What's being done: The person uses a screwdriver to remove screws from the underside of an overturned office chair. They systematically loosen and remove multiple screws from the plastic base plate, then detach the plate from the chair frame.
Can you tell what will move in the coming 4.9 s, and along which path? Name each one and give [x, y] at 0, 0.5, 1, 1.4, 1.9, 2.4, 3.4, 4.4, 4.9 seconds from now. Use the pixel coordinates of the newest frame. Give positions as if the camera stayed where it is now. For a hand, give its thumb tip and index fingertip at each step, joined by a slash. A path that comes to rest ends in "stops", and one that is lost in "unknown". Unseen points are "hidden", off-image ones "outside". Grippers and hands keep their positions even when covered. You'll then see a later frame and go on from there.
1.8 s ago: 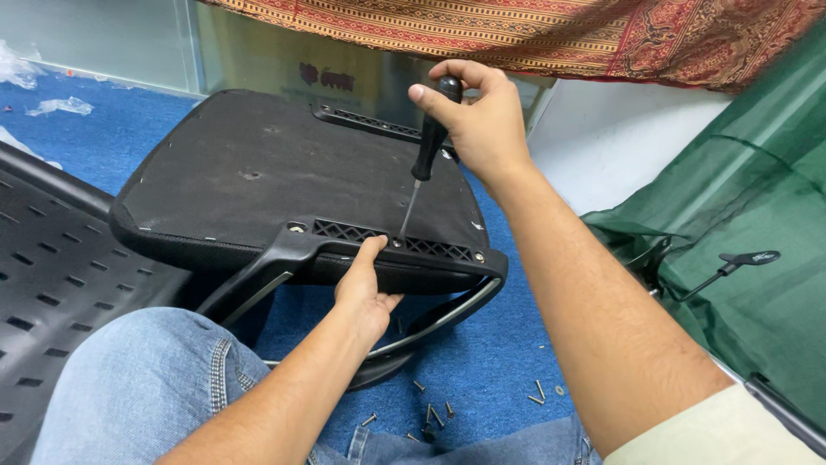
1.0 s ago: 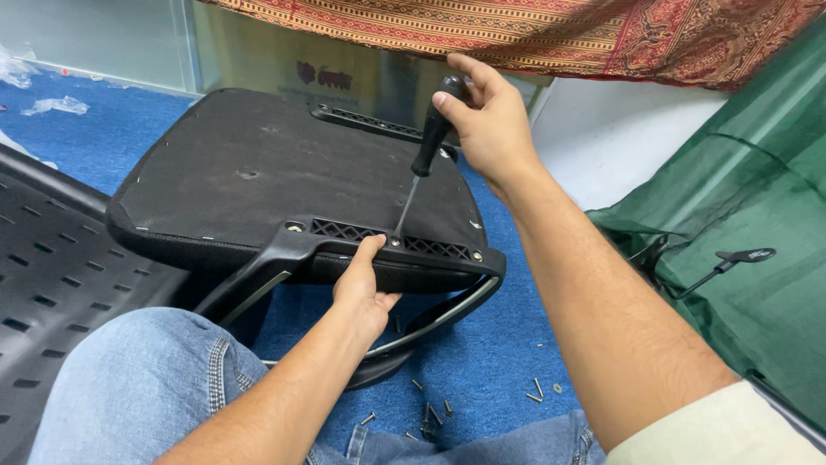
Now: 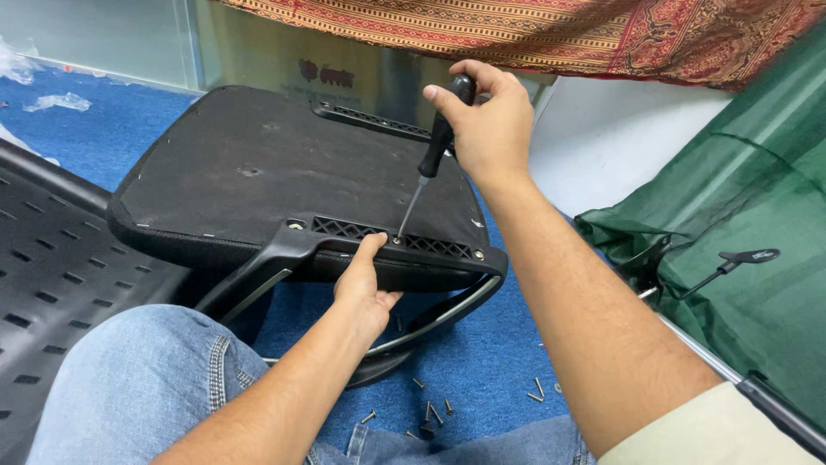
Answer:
right hand: [430, 96]/[451, 78] [430, 90]/[444, 75] [449, 90]/[445, 78] [434, 96]/[446, 62] [431, 99]/[447, 78] [432, 98]/[453, 80] [439, 89]/[452, 84] [452, 97]/[456, 71] [445, 92]/[462, 67]

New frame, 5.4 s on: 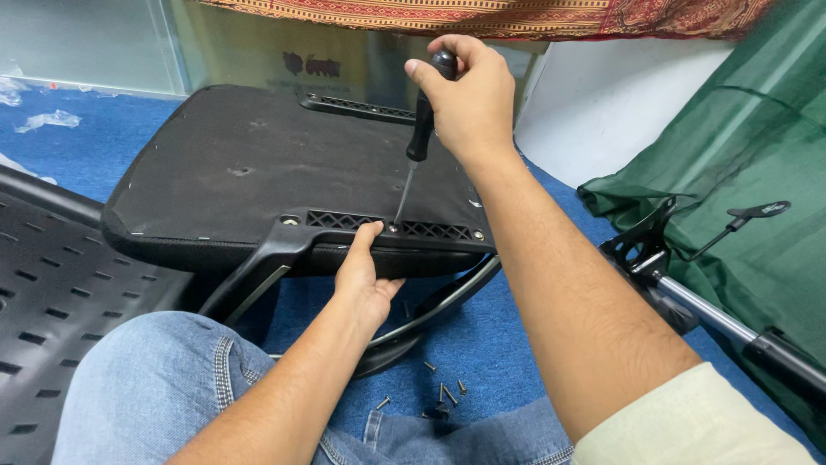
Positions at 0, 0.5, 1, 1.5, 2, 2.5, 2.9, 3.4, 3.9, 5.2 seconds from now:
right hand: [415, 69]/[435, 53] [416, 66]/[443, 56] [417, 57]/[434, 53] [418, 58]/[425, 32] [423, 58]/[429, 33] [415, 71]/[428, 42] [414, 73]/[425, 59] [413, 69]/[428, 64] [427, 70]/[420, 60] [404, 68]/[416, 65]

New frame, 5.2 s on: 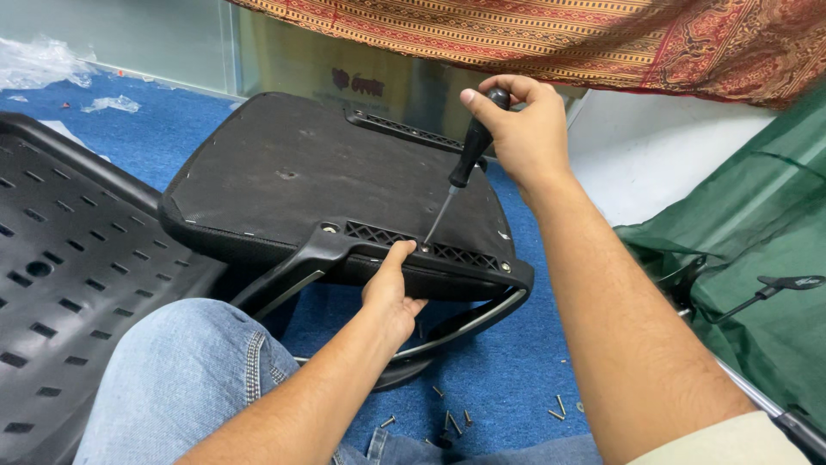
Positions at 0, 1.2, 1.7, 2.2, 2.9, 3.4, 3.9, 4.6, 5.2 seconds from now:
black-handled screwdriver: [462, 171] [463, 170] [473, 174] [469, 172] [464, 169] [472, 173] [466, 169] [473, 175] [495, 198]
right hand: [468, 97]/[478, 96] [477, 97]/[483, 91] [496, 99]/[497, 101] [489, 101]/[489, 86] [475, 107]/[483, 93] [497, 112]/[494, 101] [485, 109]/[489, 83] [505, 135]/[497, 91] [539, 179]/[538, 132]

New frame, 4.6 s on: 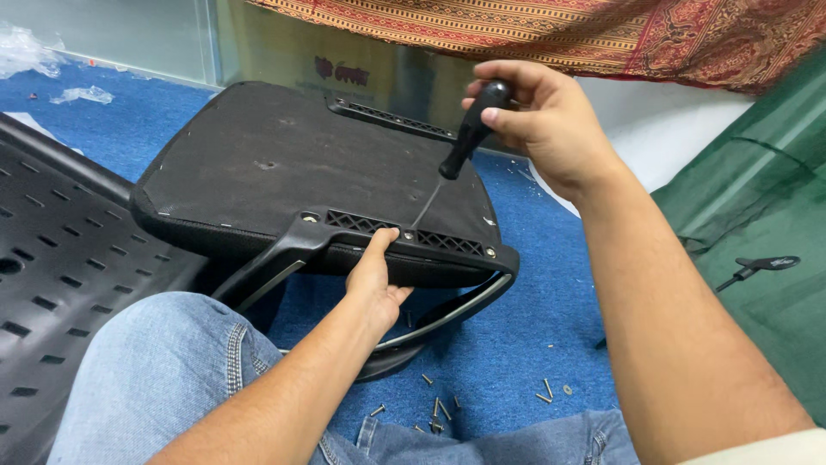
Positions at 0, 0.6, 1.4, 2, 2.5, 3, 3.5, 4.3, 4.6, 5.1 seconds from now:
black-handled screwdriver: [456, 160] [477, 183] [453, 293] [463, 300] [488, 231] [487, 231] [477, 242] [458, 281] [450, 275] [432, 301]
right hand: [487, 118]/[477, 73] [520, 162]/[519, 114] [478, 364]/[483, 349] [431, 332]/[450, 341] [503, 254]/[503, 232] [505, 245]/[496, 219] [497, 265]/[485, 232] [477, 319]/[464, 267] [454, 306]/[455, 287] [427, 340]/[447, 286]

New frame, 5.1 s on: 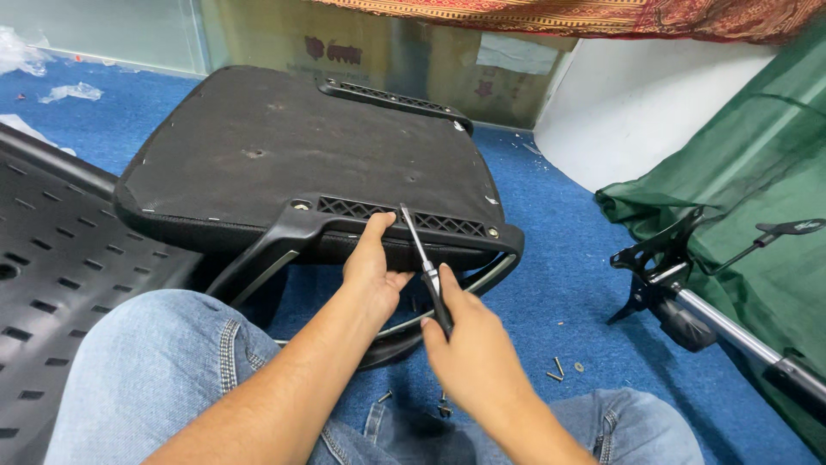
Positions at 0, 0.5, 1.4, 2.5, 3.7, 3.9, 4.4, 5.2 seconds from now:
black-handled screwdriver: [432, 282] [492, 232] [476, 258] [444, 174] [394, 173] [385, 161] [460, 233] [541, 242]
metal screw: [404, 216] [408, 220] [407, 218] [408, 217] [406, 218] [408, 214] [421, 271] [441, 354]
right hand: [429, 321]/[447, 266] [504, 256]/[504, 223] [481, 291]/[475, 260] [424, 216]/[442, 212] [410, 218]/[410, 197] [408, 203]/[406, 181] [459, 278]/[458, 260] [537, 216]/[522, 234]

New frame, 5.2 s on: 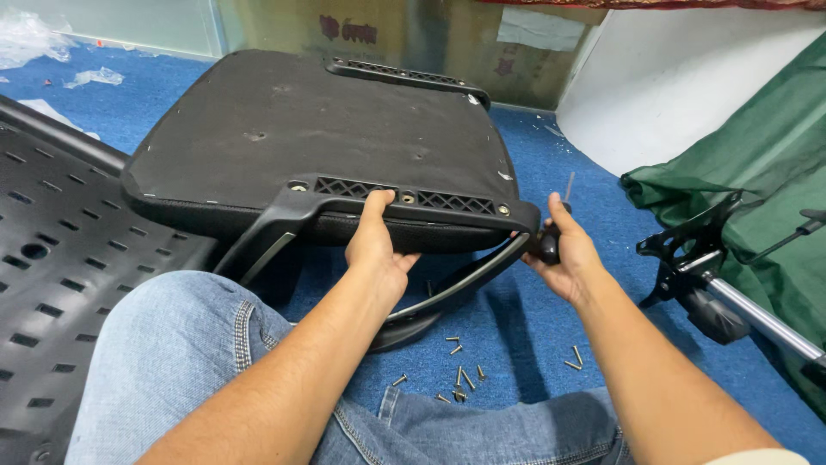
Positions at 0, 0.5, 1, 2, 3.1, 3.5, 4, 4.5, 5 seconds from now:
black-handled screwdriver: [558, 222] [543, 207] [561, 193] [575, 111] [525, 105] [520, 105] [555, 125] [582, 129] [562, 119]
black chair seat with armrests: [321, 146] [324, 146] [323, 150] [308, 145] stops
metal screw: [503, 209] [503, 209] [503, 209] [503, 209] [485, 196] stops
left hand: [391, 191]/[398, 208] [397, 186]/[390, 207] [427, 195]/[417, 208] [424, 194]/[412, 208] stops
right hand: [553, 195]/[538, 215] [538, 183]/[518, 199] [538, 184]/[532, 203] [617, 43]/[639, 23] [537, 37]/[537, 4] [555, 42]/outside [571, 83]/[594, 55] [614, 75]/[646, 71] [578, 52]/[616, 75]

